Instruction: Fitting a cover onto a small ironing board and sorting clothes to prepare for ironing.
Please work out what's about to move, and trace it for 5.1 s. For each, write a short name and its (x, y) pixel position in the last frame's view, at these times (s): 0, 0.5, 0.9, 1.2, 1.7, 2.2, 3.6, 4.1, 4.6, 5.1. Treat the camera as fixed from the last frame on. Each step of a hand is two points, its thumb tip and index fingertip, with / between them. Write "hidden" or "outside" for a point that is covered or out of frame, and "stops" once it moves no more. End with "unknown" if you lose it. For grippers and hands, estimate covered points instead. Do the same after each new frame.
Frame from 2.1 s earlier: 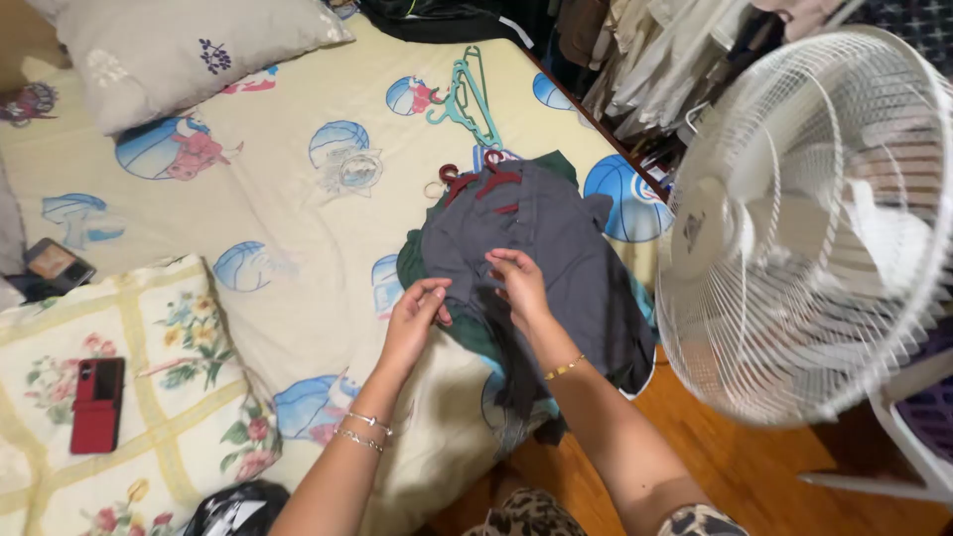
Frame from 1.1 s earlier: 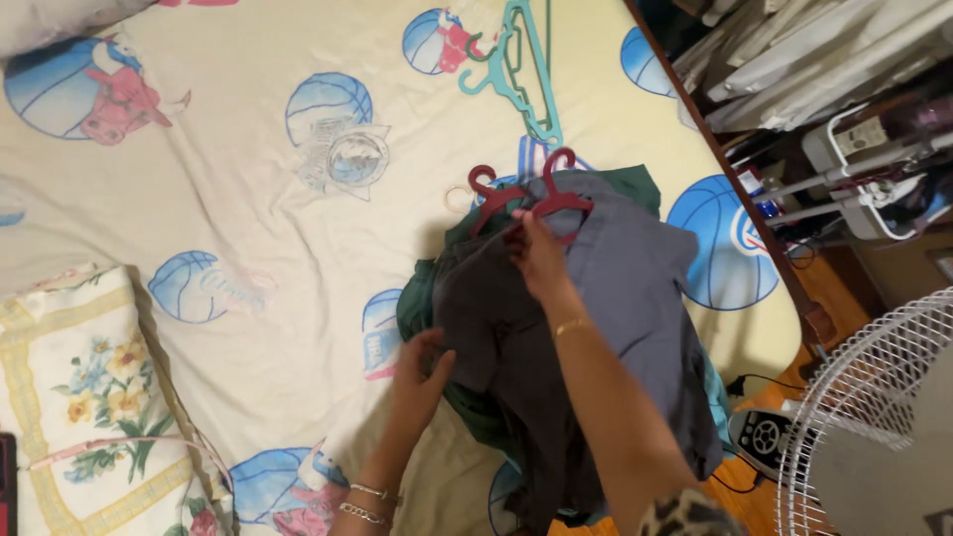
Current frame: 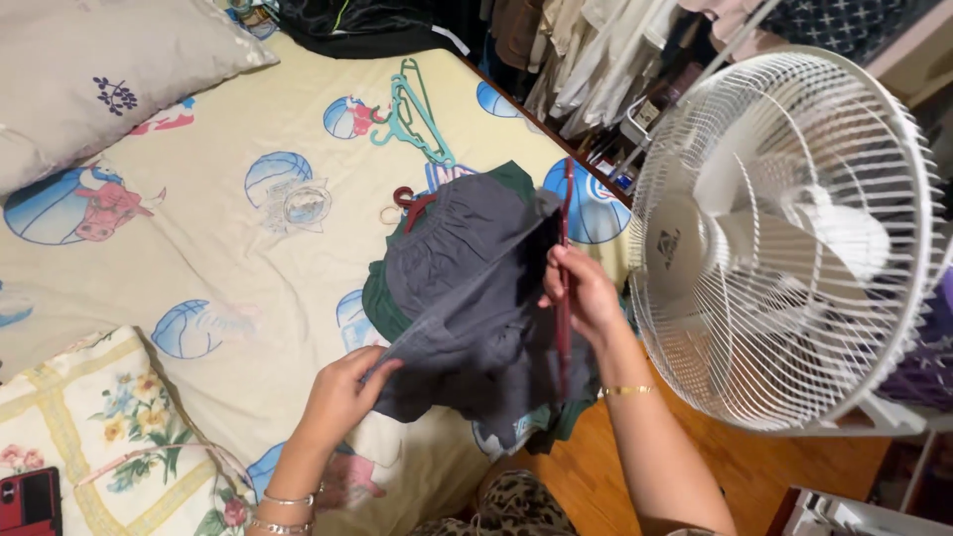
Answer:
gray shirt: (476, 325) (461, 341) (436, 353) (365, 372) (329, 504) outside (384, 409) stops
gray shorts: (454, 238) (454, 238) (454, 238) (454, 238) (454, 238) (454, 238) (454, 238) (454, 238) (508, 261) (488, 272)
dark red hanger: (564, 283) (543, 353) (287, 379) (98, 459) (113, 504) stops
dark red hanger: (414, 207) (414, 207) (414, 207) (414, 207) (414, 207) (414, 207) (414, 207) (414, 207) (442, 221) (486, 187)
left hand: (395, 365)/(389, 356) (401, 372)/(381, 362) (434, 502)/(425, 501) (361, 497)/(365, 483) outside outside outside (412, 311)/(405, 304) (439, 286)/(423, 284) (456, 265)/(446, 246)
right hand: (559, 248)/(552, 265) (604, 359)/(565, 381) (269, 388)/(256, 393) (122, 449)/(147, 451) (410, 489)/(406, 451) (458, 484)/(423, 452) (503, 439)/(515, 426) (491, 295)/(490, 291) (444, 249)/(448, 245) (477, 195)/(473, 203)

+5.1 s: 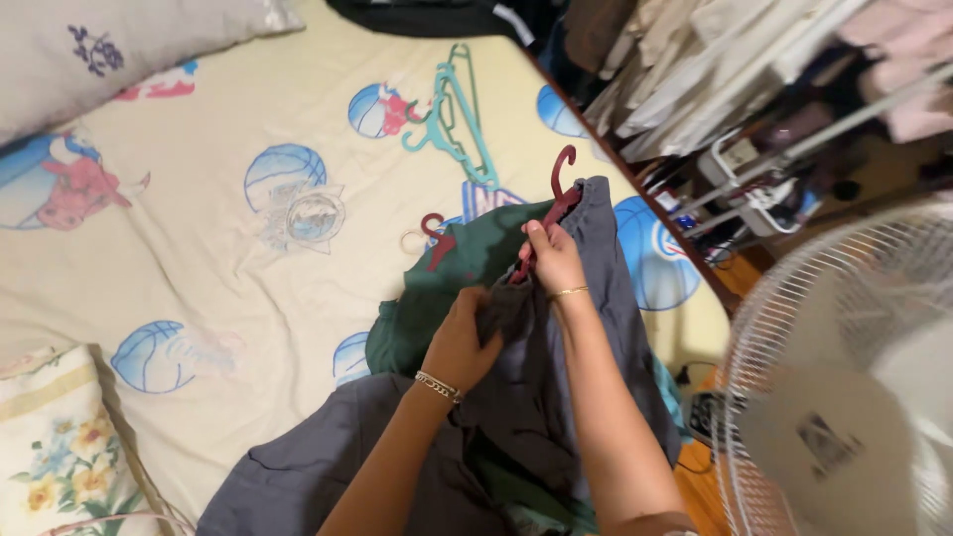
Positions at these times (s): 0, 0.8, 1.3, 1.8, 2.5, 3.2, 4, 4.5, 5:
gray shorts: (543, 350) outside outside outside outside outside hidden outside outside
dark red hanger: (551, 216) (761, 452) outside outside outside stops
left hand: (496, 329)/(485, 300) outside outside outside outside outside unknown
right hand: (532, 222)/(522, 230) (769, 343)/(724, 356) outside outside outside outside outside outside (477, 491)/(479, 438)

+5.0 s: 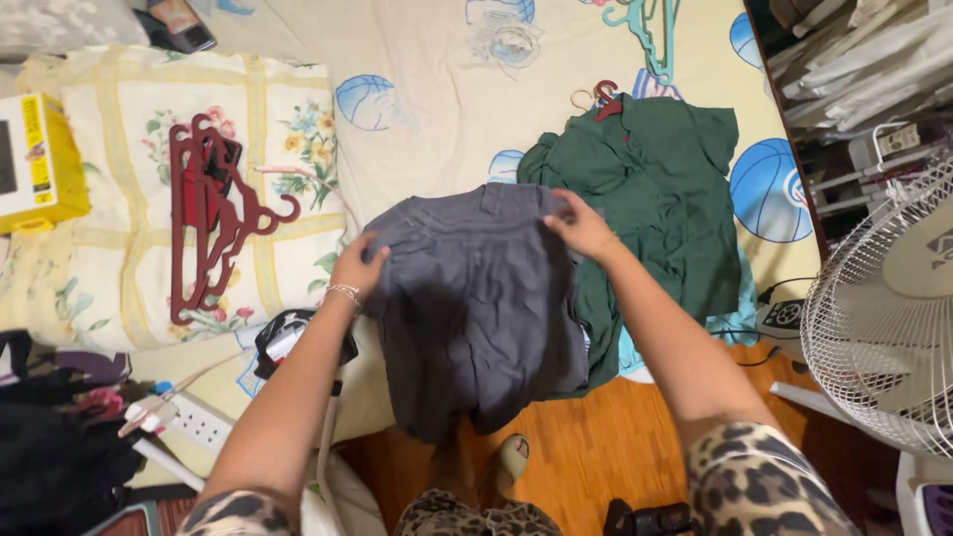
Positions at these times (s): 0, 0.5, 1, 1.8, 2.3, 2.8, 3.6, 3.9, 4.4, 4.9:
gray shorts: (476, 320) (455, 197) stops
green shirt: (655, 201) (655, 201) (655, 201) (634, 162) (756, 126) (537, 245) (493, 211) (450, 247) (466, 303) (543, 453)
dark red hanger: (608, 106) (608, 106) (608, 106) (723, 63) outside (761, 252) (203, 181) (180, 215) stops
left hand: (391, 251)/(365, 233) (425, 271)/(424, 269) (520, 200)/(519, 196) (562, 196)/(555, 185) (698, 172)/(668, 170) (464, 236)/(439, 216) (438, 303)/(432, 291) (411, 305)/(417, 303) (408, 332)/(436, 313) outside
right hand: (543, 221)/(551, 195) (585, 264)/(589, 259) (586, 189)/(581, 185) (713, 72)/(700, 72) outside (745, 219)/(698, 202) (224, 175)/(227, 191) (343, 258)/(366, 279) (557, 270)/(571, 233) (551, 376)/(563, 326)

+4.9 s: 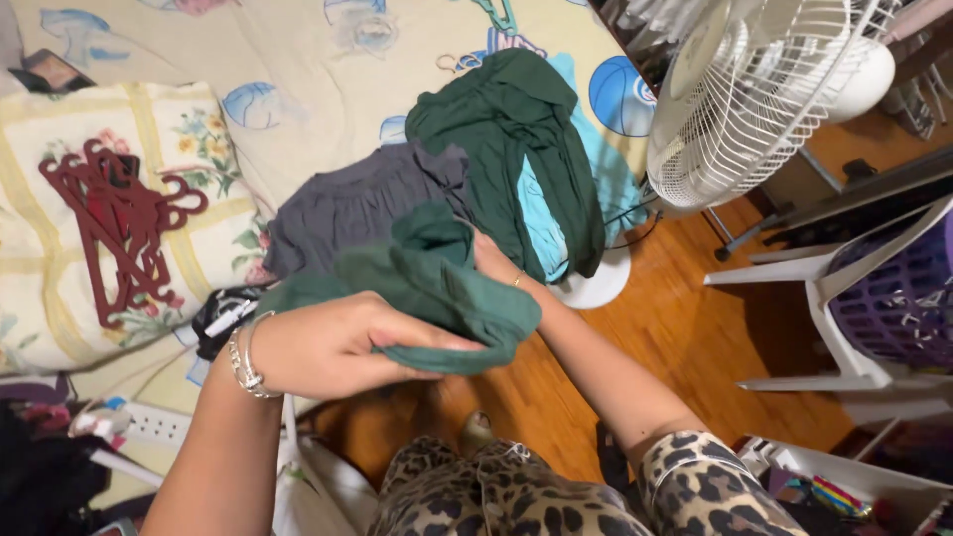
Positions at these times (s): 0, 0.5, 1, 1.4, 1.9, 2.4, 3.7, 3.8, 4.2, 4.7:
green shirt: (424, 290) (442, 393) (386, 286) (397, 331) stops
green shorts: (514, 141) (514, 141) (514, 141) (514, 141) (514, 141) (497, 160) (494, 158) (486, 179) (458, 210) (419, 267)
cream hanger: (451, 65) (451, 65) (451, 65) (451, 65) (451, 65) (462, 99) outside (489, 21) (261, 200) (80, 262)
left hand: (426, 373)/(475, 352) (352, 399)/(386, 366) (250, 239)/(221, 226) (345, 276)/(344, 272) (436, 203)/(436, 199) (430, 174)/(418, 165) (457, 180)/(448, 168) (454, 203)/(431, 189) (471, 232)/(462, 213) (440, 234)/(442, 232)
right hand: (445, 265)/(441, 220) (525, 308)/(510, 301) (445, 178)/(446, 157) (466, 233)/(469, 222) (475, 174)/(478, 170) (461, 135)/(459, 133) outside (486, 4)/(479, 10) (249, 205)/(236, 200) (92, 256)/(67, 257)

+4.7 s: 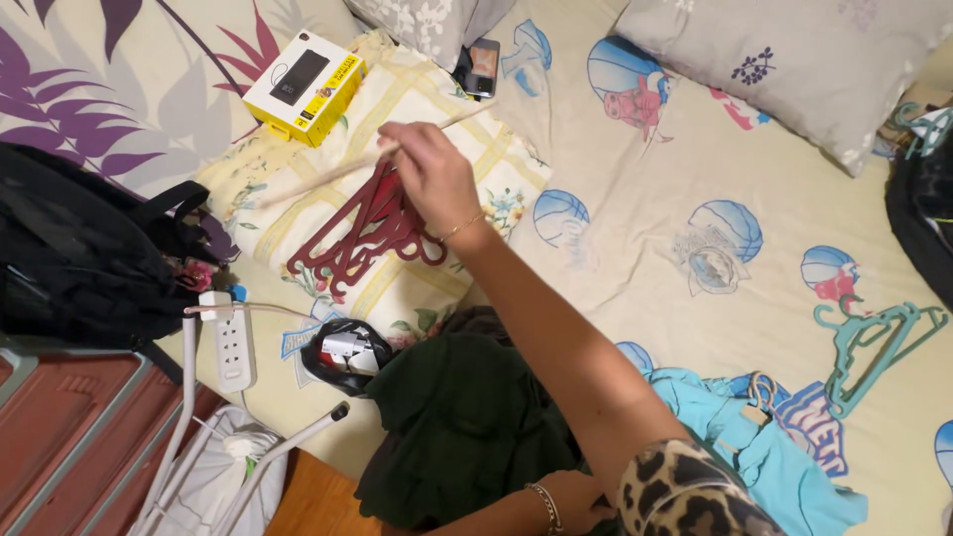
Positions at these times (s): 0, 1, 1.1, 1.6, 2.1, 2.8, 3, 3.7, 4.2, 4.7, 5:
green shorts: (551, 469) outside outside outside outside outside outside (536, 441) stops
light blue shirt: (752, 447) (752, 447) (752, 447) (752, 447) (752, 447) (752, 447) (752, 447) (752, 447) (752, 447) outside outside
cream hanger: (380, 153) (450, 203) stops
cream hanger: (756, 408) (756, 408) (756, 408) (756, 408) (756, 408) (756, 408) (756, 408) (756, 408) (756, 408) (741, 470) (829, 502)
left hand: (614, 516)/(616, 504) outside outside outside outside outside (553, 445)/(551, 402) (530, 458)/(533, 440) (606, 497)/(608, 483) (643, 516)/(649, 508) outside/(753, 514)
right hand: (399, 149)/(385, 128) outside outside outside unknown

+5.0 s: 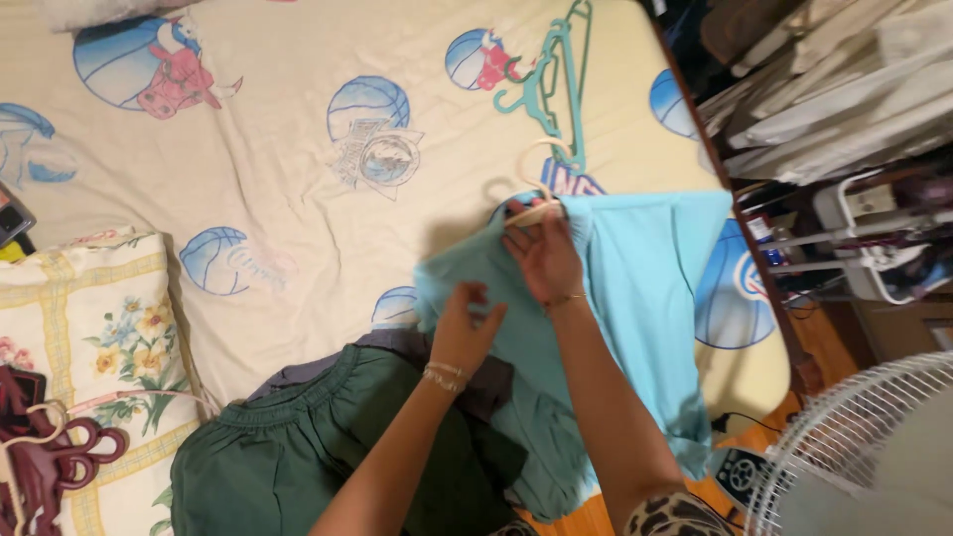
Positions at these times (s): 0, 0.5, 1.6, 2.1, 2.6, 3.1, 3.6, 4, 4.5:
light blue shirt: (603, 305) (586, 347) (377, 448) outside outside outside (340, 449) stops
cream hanger: (536, 211) (632, 240) (21, 442) outside outside outside outside outside hidden
left hand: (502, 308)/(490, 296) (423, 286)/(412, 273) (290, 500)/(301, 478) outside outside outside/(108, 527) (322, 437)/(311, 417) (405, 384)/(398, 367) (424, 363)/(424, 351)
right hand: (553, 215)/(537, 201) (692, 202)/(674, 188) outside (341, 463)/(304, 425) outside (411, 474)/(427, 369) (481, 361)/(496, 338) (506, 315)/(502, 313) (488, 233)/(502, 217)

